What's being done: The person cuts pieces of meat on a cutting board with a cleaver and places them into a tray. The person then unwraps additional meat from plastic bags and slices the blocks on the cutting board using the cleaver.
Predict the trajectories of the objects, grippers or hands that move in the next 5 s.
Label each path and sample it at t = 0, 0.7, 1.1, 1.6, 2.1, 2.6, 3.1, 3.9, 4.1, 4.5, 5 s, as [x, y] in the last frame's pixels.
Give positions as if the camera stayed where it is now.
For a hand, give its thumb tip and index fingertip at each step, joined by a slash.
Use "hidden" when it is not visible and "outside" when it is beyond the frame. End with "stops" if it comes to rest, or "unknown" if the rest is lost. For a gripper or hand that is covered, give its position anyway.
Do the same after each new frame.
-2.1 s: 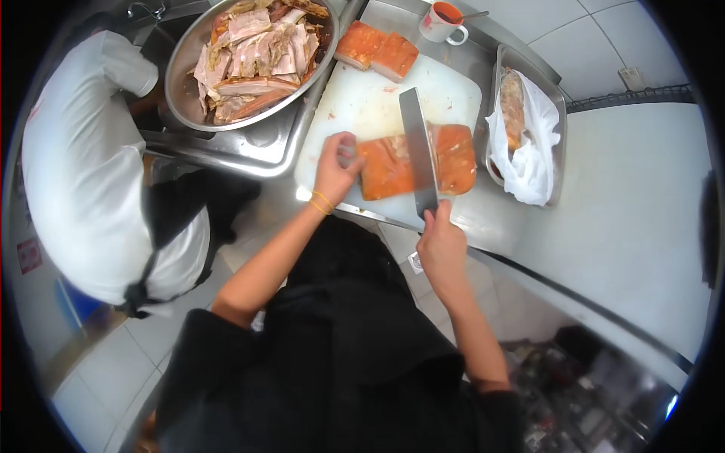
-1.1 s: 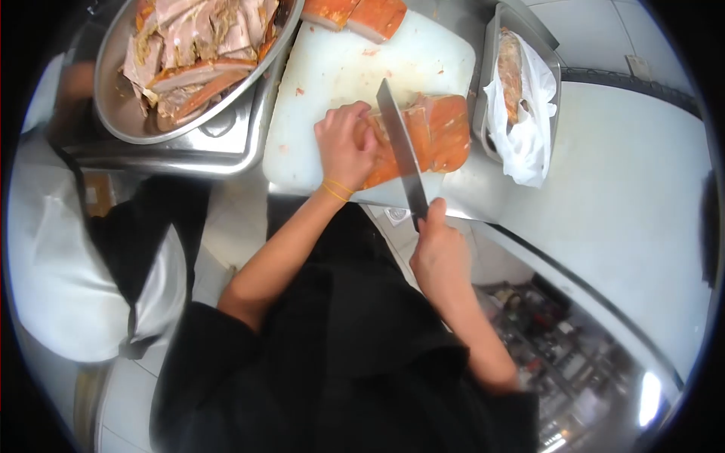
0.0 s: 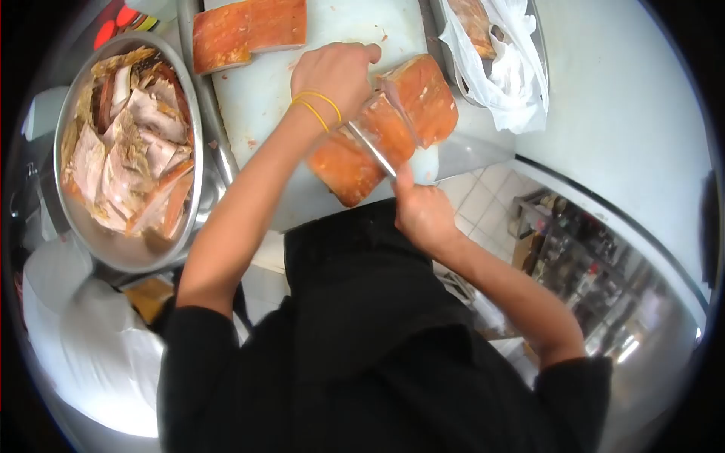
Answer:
steel cleaver: [368, 145] [363, 144] [359, 143] [385, 172] [366, 150] [358, 128] [385, 147] [354, 205] [337, 190] [336, 163] [340, 173]
orange-skinned pork block: [344, 168] [344, 168] [344, 168] [350, 178] [349, 175] [347, 174] [318, 177] [339, 183] [339, 182] [331, 177] [337, 183]
left hand: [358, 76]/[370, 63] [343, 72]/[350, 67] [344, 72]/[360, 57] [340, 185]/[362, 168] [342, 188]/[358, 158] [329, 192]/[376, 170] [322, 173]/[296, 145] [340, 174]/[310, 153] [355, 175]/[310, 148] [339, 175]/[311, 151] [332, 175]/[311, 154]
right hand: [404, 202]/[404, 175] [397, 188]/[396, 175] [398, 181]/[396, 172] [427, 230]/[425, 213] [413, 212]/[414, 200] [400, 174]/[402, 162] [417, 190]/[423, 177] [408, 263]/[413, 261] [395, 254]/[400, 246] [378, 219]/[385, 215] [390, 232]/[394, 226]

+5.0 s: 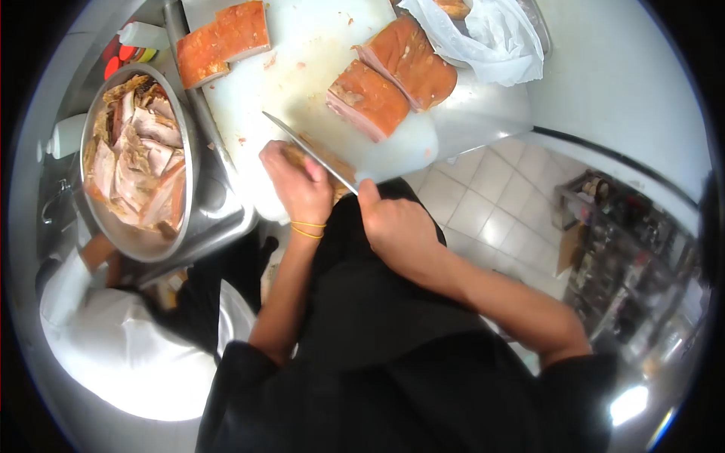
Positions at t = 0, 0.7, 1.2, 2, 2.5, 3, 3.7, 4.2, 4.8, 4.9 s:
steel cleaver: [312, 153] [348, 145] [462, 117] [429, 140] [368, 139] [314, 155] [283, 106] [445, 84] [453, 106] [470, 111]
orange-skinned pork block: [321, 166] [316, 173] [319, 175] [320, 156] [306, 162] [305, 164] [295, 171] [303, 149] [297, 44] outside
left hand: [309, 158]/[285, 139] [304, 155]/[282, 138] [334, 133]/[328, 117] [358, 177]/[279, 135] [322, 181]/[279, 134] [287, 153]/[282, 139] [265, 175]/[235, 166] [309, 170]/[276, 116] [318, 58]/[272, 22] [325, 9]/outside
right hand: [373, 210]/[376, 203] [396, 181]/[396, 167] [487, 176]/[483, 150] [464, 183]/[458, 174] [422, 191]/[426, 176] [372, 207]/[378, 194] [333, 132]/[338, 115] [475, 158]/[478, 149] [488, 186]/[488, 170] [501, 193]/[500, 174]

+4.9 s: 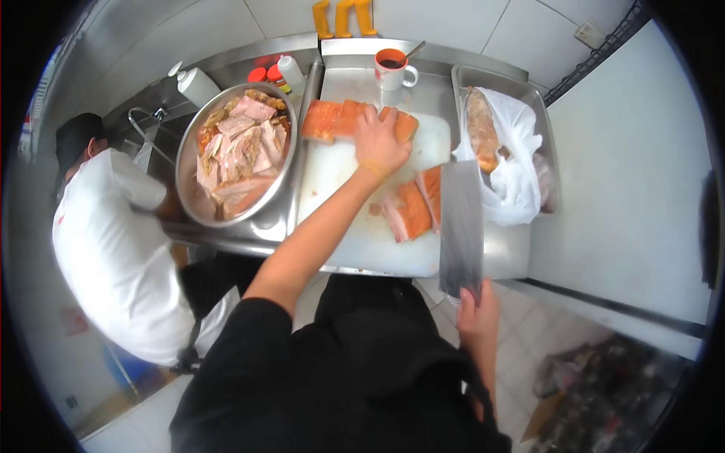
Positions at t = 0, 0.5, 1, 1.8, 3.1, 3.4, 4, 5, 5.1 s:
steel cleaver: [461, 229] [482, 254] [390, 238] [361, 229] [359, 213] [357, 224] [350, 192] [406, 193] [414, 202]
orange-skinned pork block: [407, 211] [415, 211] [324, 210] [358, 242] [360, 232] [361, 229] [353, 221] [354, 234] [360, 231]
left hand: [407, 138]/[393, 108] [417, 230]/[414, 183] [324, 228]/[313, 176] [353, 226]/[351, 214] [358, 223]/[354, 216] [356, 226]/[354, 217] [358, 225]/[354, 217] [370, 267]/[335, 209] [374, 254]/[346, 206]
right hand: [466, 288]/[470, 277] [477, 307]/[480, 308] [418, 278]/[423, 267] [384, 298]/[388, 285] [378, 270]/[383, 260] [377, 280]/[381, 269] [361, 237]/[372, 237] [423, 235]/[431, 226] [428, 246]/[436, 238]

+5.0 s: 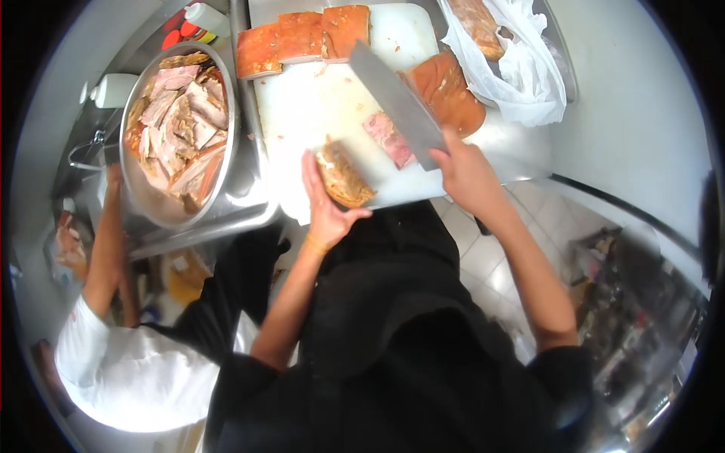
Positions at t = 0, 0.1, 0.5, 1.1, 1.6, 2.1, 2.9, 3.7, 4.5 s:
steel cleaver: [397, 104] [410, 114] [413, 157] [346, 162] [328, 123] [420, 99] [527, 188] [431, 195] [327, 142]
orange-skinned pork block: [343, 174] [349, 167] [343, 178] [335, 169] [331, 160] [331, 179] [402, 17] [394, 25] [394, 25]
thin pink meat slice: [389, 139] [389, 139] [389, 139] [389, 139] [389, 139] [389, 139] [389, 139] [402, 147] hidden
left hand: [375, 207]/[309, 151] [376, 188]/[322, 142] [348, 191]/[328, 130] [320, 146]/[319, 133] [322, 149]/[322, 134] [307, 197]/[334, 167] [392, 42]/[422, 36] [423, 152]/[406, 116] [168, 166]/[144, 143]
right hand: [434, 154]/[440, 140] [444, 167]/[451, 154] [444, 207]/[451, 195] [390, 237]/[389, 205] [367, 181]/[369, 165] [451, 159]/[454, 138] [532, 247]/[534, 240] [447, 232]/[441, 223] [364, 197]/[373, 188]

